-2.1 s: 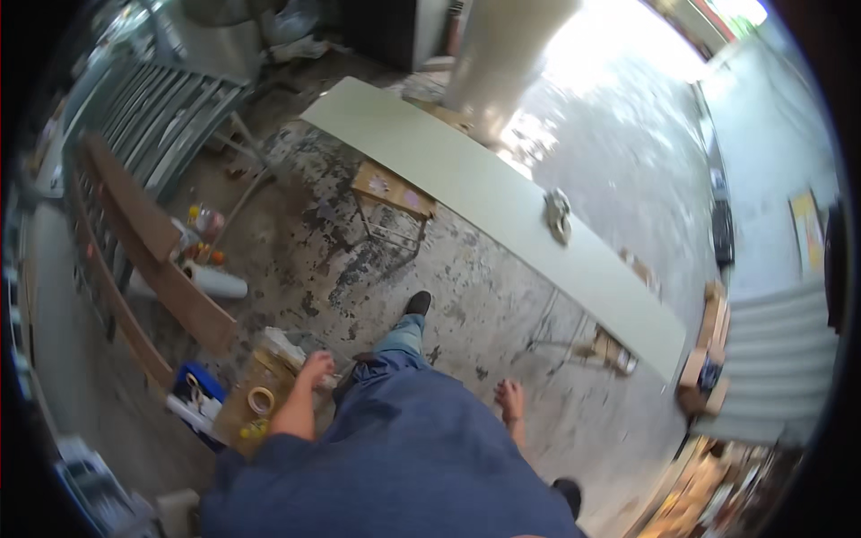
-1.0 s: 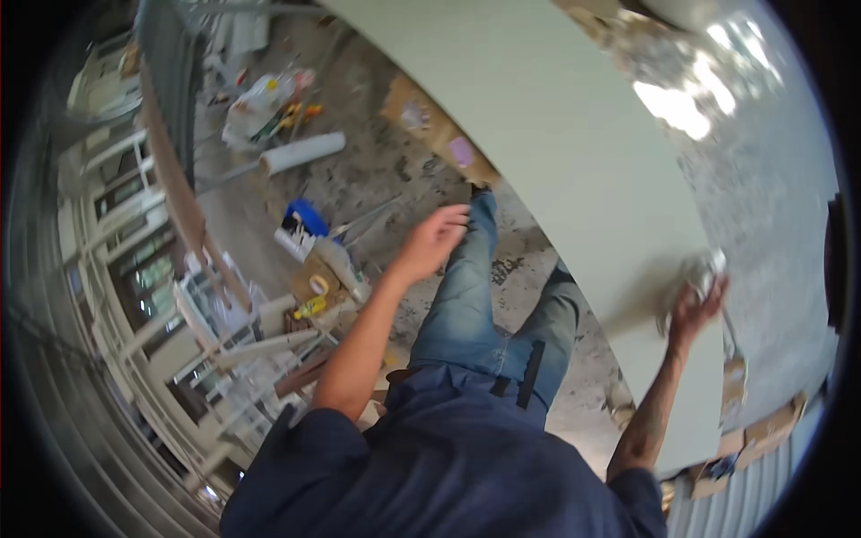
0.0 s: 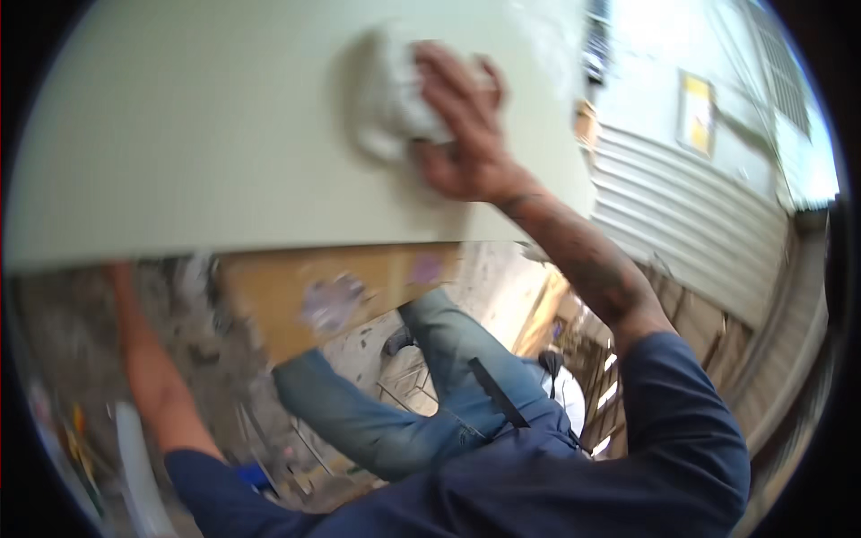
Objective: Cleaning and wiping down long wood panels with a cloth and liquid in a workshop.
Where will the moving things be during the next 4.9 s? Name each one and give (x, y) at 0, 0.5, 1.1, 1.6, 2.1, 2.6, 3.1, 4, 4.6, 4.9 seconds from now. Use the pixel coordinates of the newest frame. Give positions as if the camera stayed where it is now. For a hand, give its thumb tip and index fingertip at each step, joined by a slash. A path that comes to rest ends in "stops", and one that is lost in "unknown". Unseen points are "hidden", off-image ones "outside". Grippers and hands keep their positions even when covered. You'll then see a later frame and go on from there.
white cloth rag: (397, 94) (397, 75) (559, 194) (547, 208) (556, 236) (551, 272) (570, 232) (568, 222) (552, 206) (546, 212)
clear plastic bottle with blue cap: (141, 293) (170, 367) (570, 287) (585, 268) (580, 250) (587, 250) (599, 258) (610, 232) (609, 203) (611, 207)
left hand: (131, 234)/(108, 221) (153, 382)/(130, 387) (596, 285)/(547, 228) (580, 259)/(566, 244) (575, 240)/(558, 241) (573, 248)/(551, 245) (586, 251)/(566, 248) (581, 242)/(586, 214) (575, 209)/(587, 176) (538, 214)/(543, 172)
right hand: (424, 143)/(420, 78) (403, 129)/(409, 91) (554, 206)/(567, 198) (540, 223)/(550, 214) (560, 247)/(555, 236) (558, 277)/(551, 271) (574, 237)/(569, 223) (576, 230)/(564, 214) (546, 222)/(558, 210) (543, 224)/(550, 213)

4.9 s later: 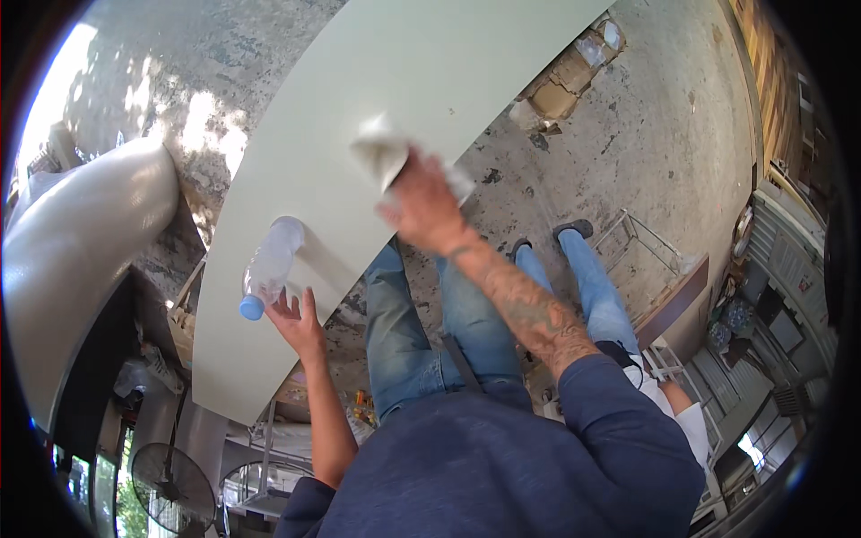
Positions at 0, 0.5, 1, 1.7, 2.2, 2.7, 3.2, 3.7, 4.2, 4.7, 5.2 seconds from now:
white cloth rag: (390, 152) (447, 131) (452, 146) (671, 198) hidden (789, 164) outside (494, 68) (505, 48) (511, 54) (503, 34)
left hand: (307, 292)/(266, 283) (383, 186)/(370, 164) (437, 171)/(431, 151) (213, 267)/(217, 195) unknown
right hand: (395, 181)/(405, 134) (467, 163)/(454, 144) (464, 208)/(450, 165) unknown

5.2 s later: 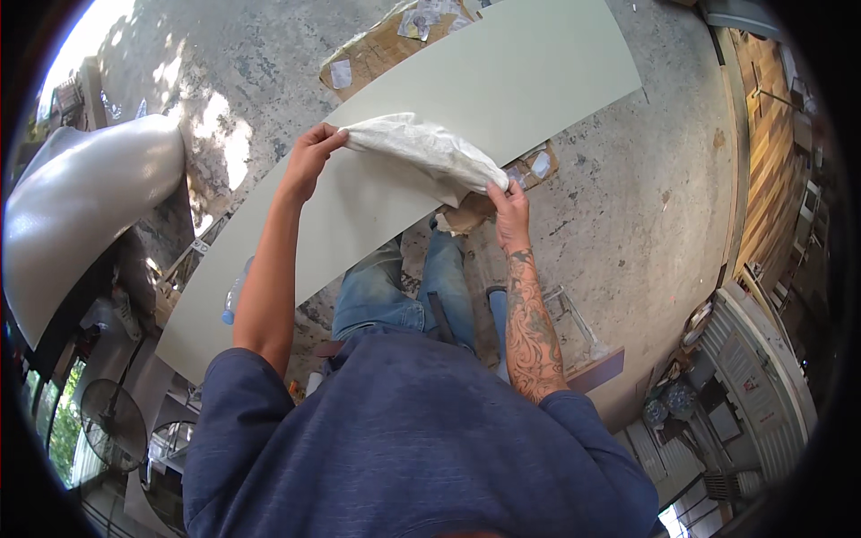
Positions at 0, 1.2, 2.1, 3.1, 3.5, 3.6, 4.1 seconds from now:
white cloth rag: (425, 153) (416, 153) (449, 130) (470, 186) (435, 150) (366, 199) (346, 230)
clear plastic bottle with blue cap: (237, 292) (237, 292) (237, 292) (237, 292) (245, 276) (244, 287) (263, 296)
left hand: (347, 129)/(342, 141) (346, 175)/(334, 172) (421, 129)/(424, 125) (311, 284)/(279, 287) (274, 253)/(242, 242) (275, 267)/(246, 252) (291, 306)/(270, 273)
right hand: (486, 182)/(489, 180) (535, 189)/(544, 182) (480, 114)/(479, 95) (497, 177)/(492, 166) (419, 180)/(420, 151) (353, 236)/(349, 212) (372, 227)/(368, 217)

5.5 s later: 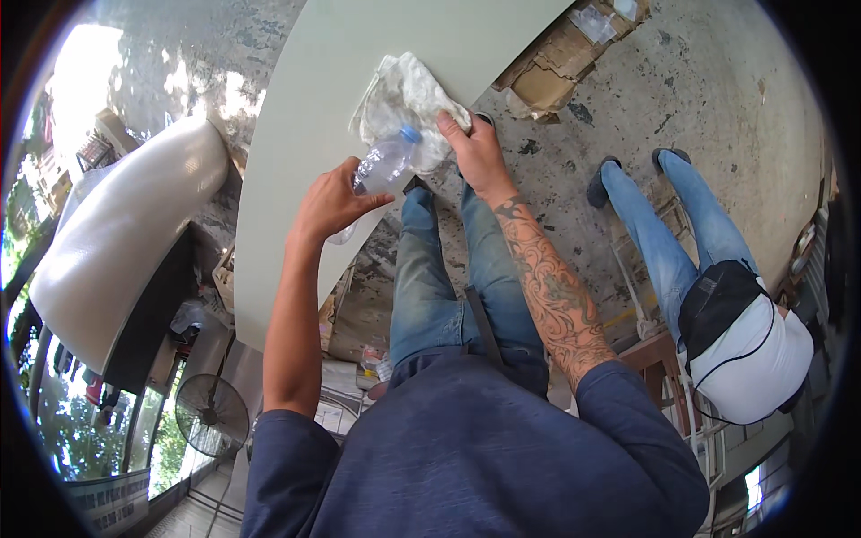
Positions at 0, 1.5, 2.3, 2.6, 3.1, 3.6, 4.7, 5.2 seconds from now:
white cloth rag: (408, 110) (391, 105) (445, 80) (439, 93) outside outside outside hidden
clear plastic bottle with blue cap: (374, 178) (234, 235) (246, 224) (246, 228) (252, 217) (252, 220) (286, 95) outside
left hand: (392, 198)/(358, 180) (288, 187)/(259, 184) (295, 181)/(264, 178) (291, 184)/(262, 182) (303, 173)/(271, 171) (305, 176)/(275, 174) (314, 80)/(291, 84) outside
right hand: (440, 114)/(434, 109) (374, 142)/(374, 100) (383, 140)/(427, 103) (373, 141)/(421, 102) outside outside outside unknown

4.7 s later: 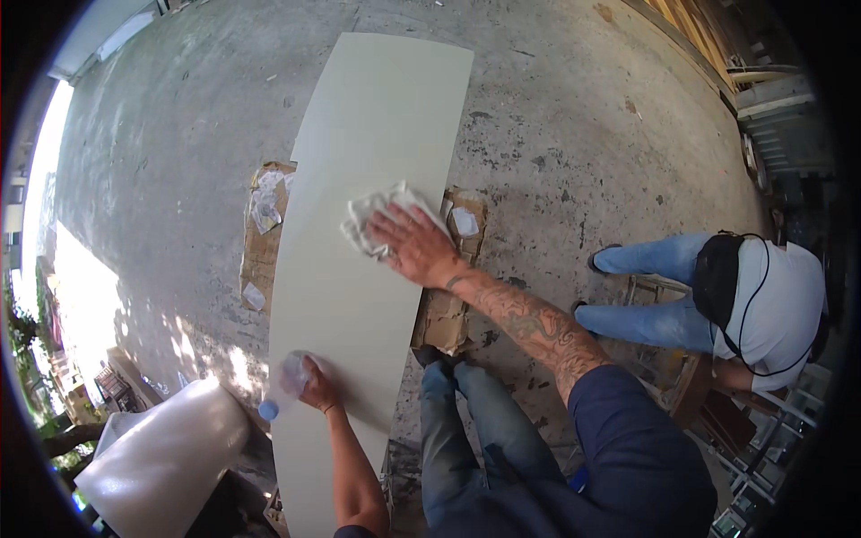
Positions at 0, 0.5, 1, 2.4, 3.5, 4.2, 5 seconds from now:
white cloth rag: (390, 221) (454, 62) (449, 126) (369, 181) (353, 53) (426, 62) (381, 64)
clear plastic bottle with blue cap: (288, 381) (311, 310) (307, 330) (347, 314) (361, 310) (362, 317) (362, 322)
left hand: (304, 358)/(288, 362) (334, 273)/(302, 277) (332, 294)/(302, 294) (360, 276)/(328, 281) (351, 257)/(357, 298) (354, 260)/(357, 305) (354, 265)/(357, 308)
right hand: (384, 257)/(369, 223) (442, 85)/(463, 62) (441, 151)/(456, 114) (390, 214)/(358, 194) (384, 64)/(356, 49) (437, 50)/(422, 51) (374, 45)/(381, 64)

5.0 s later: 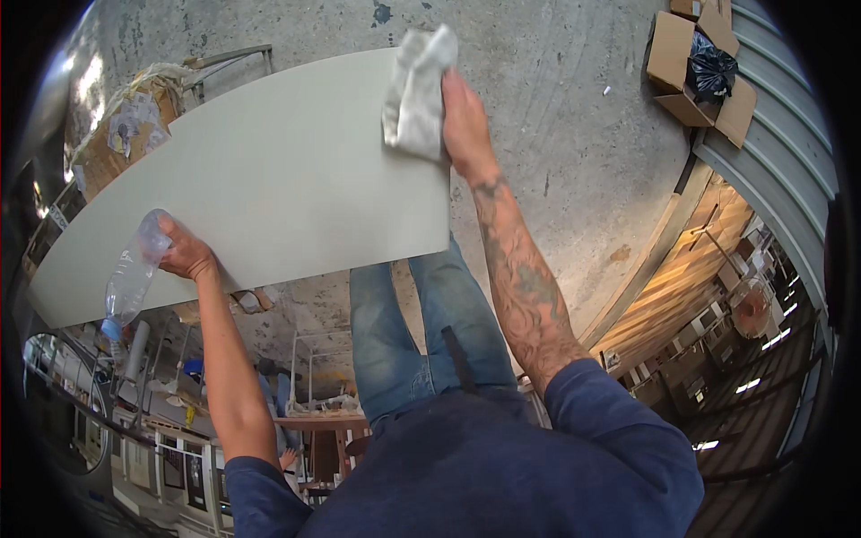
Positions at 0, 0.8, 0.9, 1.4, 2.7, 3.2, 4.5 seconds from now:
white cloth rag: (418, 91) (415, 54) (408, 61) (405, 166) (407, 173) (411, 115) (412, 97)
clear plastic bottle with blue cap: (136, 274) (134, 266) (133, 269) (126, 274) (121, 293) (125, 292) (131, 284)
left hand: (163, 216)/(146, 235) (162, 209)/(145, 230) (161, 211)/(144, 232) (155, 217)/(140, 237) (142, 239)/(133, 242) (151, 232)/(137, 242) (160, 224)/(144, 242)
right hand: (452, 75)/(425, 84) (446, 49)/(421, 59) (443, 52)/(420, 63) (433, 161)/(420, 156) (424, 159)/(419, 140) (440, 87)/(413, 88) (442, 90)/(432, 109)

